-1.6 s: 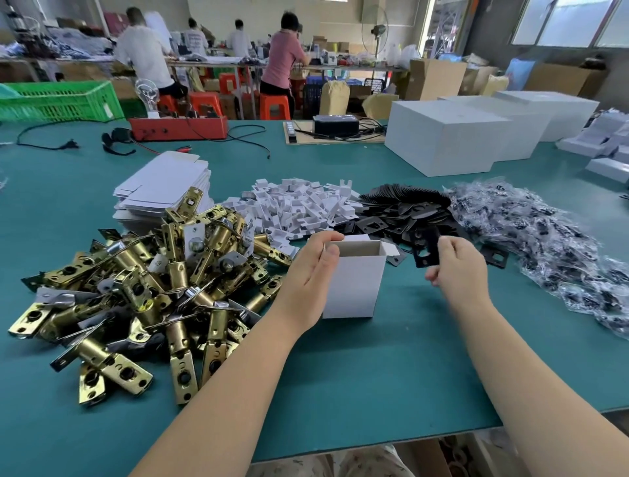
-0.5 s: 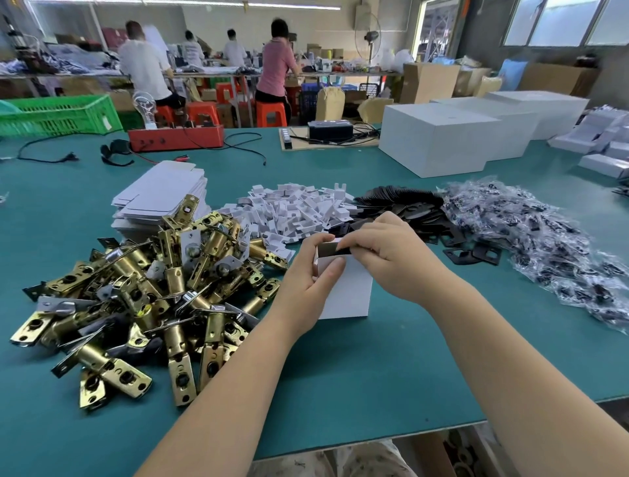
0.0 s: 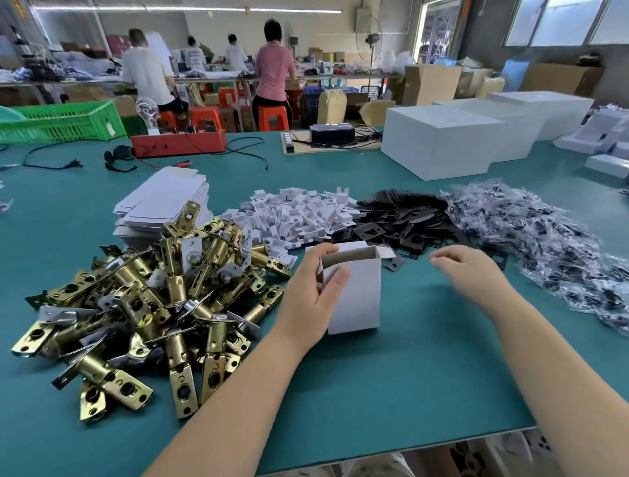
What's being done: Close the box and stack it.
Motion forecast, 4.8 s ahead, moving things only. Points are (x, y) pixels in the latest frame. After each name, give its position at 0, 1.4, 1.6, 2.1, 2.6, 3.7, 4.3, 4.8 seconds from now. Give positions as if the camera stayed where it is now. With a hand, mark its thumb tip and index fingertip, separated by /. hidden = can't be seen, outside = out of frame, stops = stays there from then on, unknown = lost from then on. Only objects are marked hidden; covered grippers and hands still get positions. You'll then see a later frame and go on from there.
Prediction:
small white cardboard box: (353, 289) (375, 286) (373, 286) (365, 287) (361, 287) (354, 282) stops
small clear bag of screws: hidden (441, 238) (435, 230) (393, 227) hidden hidden hidden hidden
left hand: (344, 268)/(342, 250) (366, 279)/(356, 244) (364, 280)/(355, 244) (357, 279)/(343, 243) (354, 279)/(345, 247) (350, 285)/(320, 232) (339, 267)/(338, 239) (337, 255)/(337, 230)
right hand: (435, 257)/(425, 257) (455, 237)/(451, 233) (436, 225)/(438, 226) (396, 220)/(385, 223) (363, 242)/(371, 255) (391, 257)/(392, 231) (372, 267)/(385, 235) (374, 248)/(381, 213)

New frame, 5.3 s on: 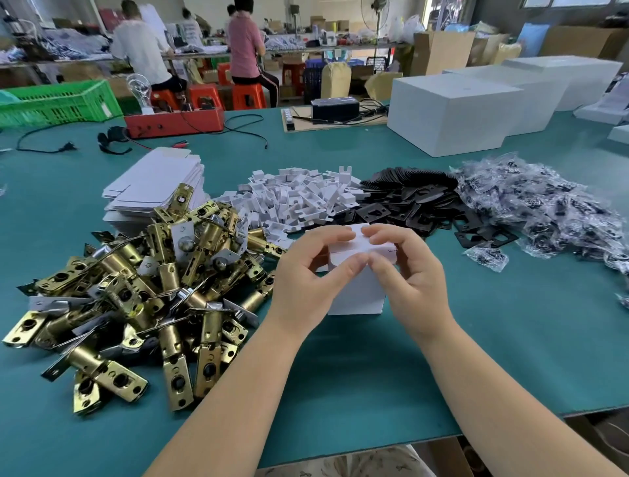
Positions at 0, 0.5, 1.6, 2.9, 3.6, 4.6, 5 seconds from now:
small white cardboard box: (357, 277) (356, 276) (354, 277) (348, 228) (345, 239) stops
left hand: (364, 251)/(358, 232) (341, 238)/(355, 230) (349, 259)/(351, 239) (326, 246)/(315, 212) (320, 257)/(311, 224) (304, 249)/(308, 255) (304, 249)/(307, 251)
right hand: (369, 252)/(369, 242) (370, 242)/(363, 234) (363, 256)/(352, 241) (365, 242)/(380, 211) (370, 261)/(369, 224) (368, 267)/(363, 243) (367, 266)/(362, 246)

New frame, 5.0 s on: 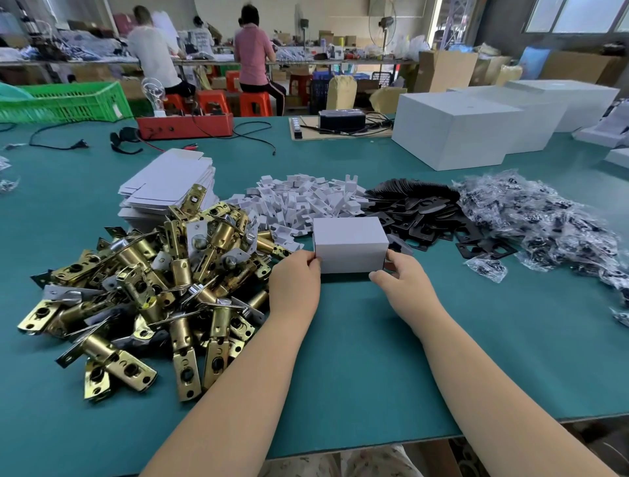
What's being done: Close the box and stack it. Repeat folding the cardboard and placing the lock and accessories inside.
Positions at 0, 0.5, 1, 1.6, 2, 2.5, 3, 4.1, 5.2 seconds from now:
small white cardboard box: (350, 244) (354, 243) (360, 230) stops
small white cardboard box: (167, 174) (167, 174) (167, 174) (175, 159) (173, 148) (348, 224) (360, 242) (355, 242) (366, 301)
left hand: (310, 252)/(313, 255) (305, 257)/(313, 271) (209, 164)/(197, 161) (180, 173)/(177, 177) (179, 152)/(189, 153) (308, 230)/(312, 208) (346, 294)/(337, 248) (339, 262)/(343, 267) (346, 272)/(350, 295)
right hand: (371, 271)/(367, 252) (367, 273)/(371, 254) (386, 265)/(389, 247) (384, 266)/(386, 250) (384, 266)/(386, 250) (374, 247)/(364, 238) (352, 288)/(373, 230) (340, 290)/(373, 229) (381, 255)/(376, 285)

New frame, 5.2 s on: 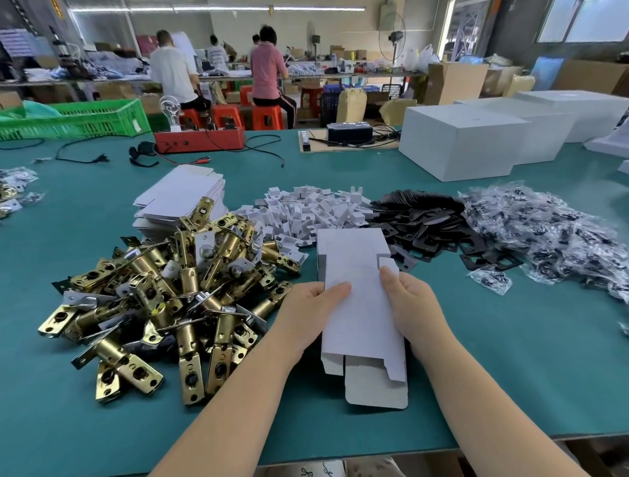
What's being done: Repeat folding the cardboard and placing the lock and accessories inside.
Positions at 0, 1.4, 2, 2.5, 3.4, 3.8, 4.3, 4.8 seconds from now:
small white cardboard box: (361, 310) (337, 281) (353, 310) (365, 326) (358, 327) (369, 291) (352, 316) (366, 349)
left hand: (346, 282)/(351, 305) (316, 248)/(310, 223) (341, 269)/(352, 248) (334, 265)/(347, 290) (339, 271)/(340, 271) (344, 264)/(330, 248) (347, 277)/(335, 257) (331, 273)/(336, 262)
right hand: (382, 266)/(377, 295) (375, 267)/(379, 301) (364, 277)/(359, 250) (367, 275)/(353, 277) (366, 274)/(358, 273) (367, 276)/(354, 275) (379, 258)/(364, 252) (357, 283)/(352, 302)

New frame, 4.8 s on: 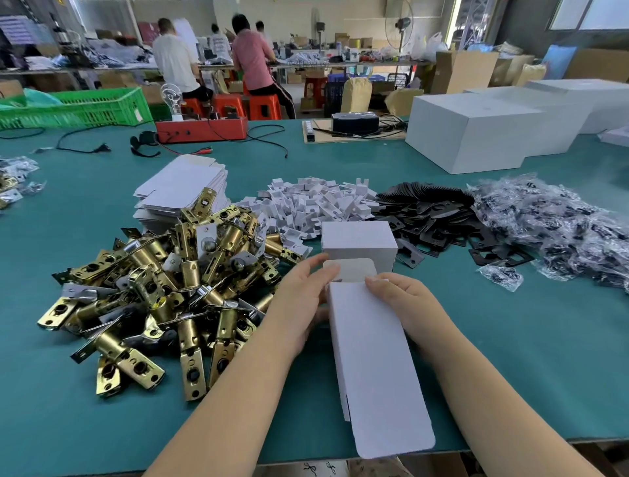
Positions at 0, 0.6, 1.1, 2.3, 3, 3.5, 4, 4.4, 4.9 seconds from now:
small white cardboard box: (371, 346) (375, 345) (378, 348) (374, 253) (363, 255) (363, 257) (371, 257) (378, 251) (363, 266)
left hand: (337, 267)/(341, 256) (347, 271)/(363, 266) (354, 277)/(371, 274) (327, 251)/(324, 223) (329, 254)/(302, 218) (320, 264)/(309, 225) (361, 269)/(341, 224) (345, 261)/(342, 236) (337, 276)/(354, 284)
right hand: (363, 278)/(358, 297) (360, 279)/(370, 282) (365, 288)/(365, 275) (407, 253)/(405, 258) (389, 263)/(380, 260) (387, 266)/(374, 260) (399, 262)/(384, 263) (406, 254)/(402, 254) (375, 276)/(407, 232)

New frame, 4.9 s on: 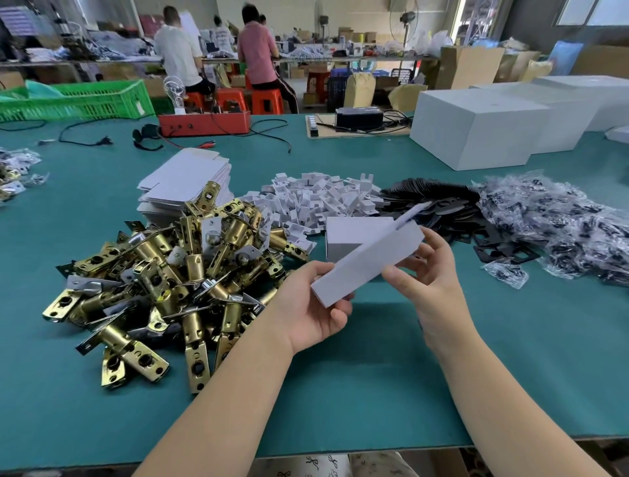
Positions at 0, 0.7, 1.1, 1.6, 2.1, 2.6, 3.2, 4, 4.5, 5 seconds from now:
small white cardboard box: (369, 262) (371, 267) (359, 272) (377, 271) (375, 265) (356, 273) (352, 278) (358, 285) (366, 278) (364, 278)
left hand: (342, 271)/(359, 279) (336, 243)/(341, 240) (309, 241)/(327, 256) (352, 257)/(353, 230) (376, 275)/(359, 238) (347, 258)/(338, 224) (357, 277)/(329, 218) (357, 261)/(338, 246) (358, 263)/(349, 242) (349, 256)/(335, 223)
right hand: (380, 271)/(413, 228) (366, 275)/(385, 232) (362, 286)/(385, 227) (363, 280)/(405, 236) (380, 266)/(395, 229) (365, 273)/(392, 233) (352, 289)/(380, 228) (356, 281)/(388, 233) (372, 274)/(388, 232) (377, 267)/(386, 235)

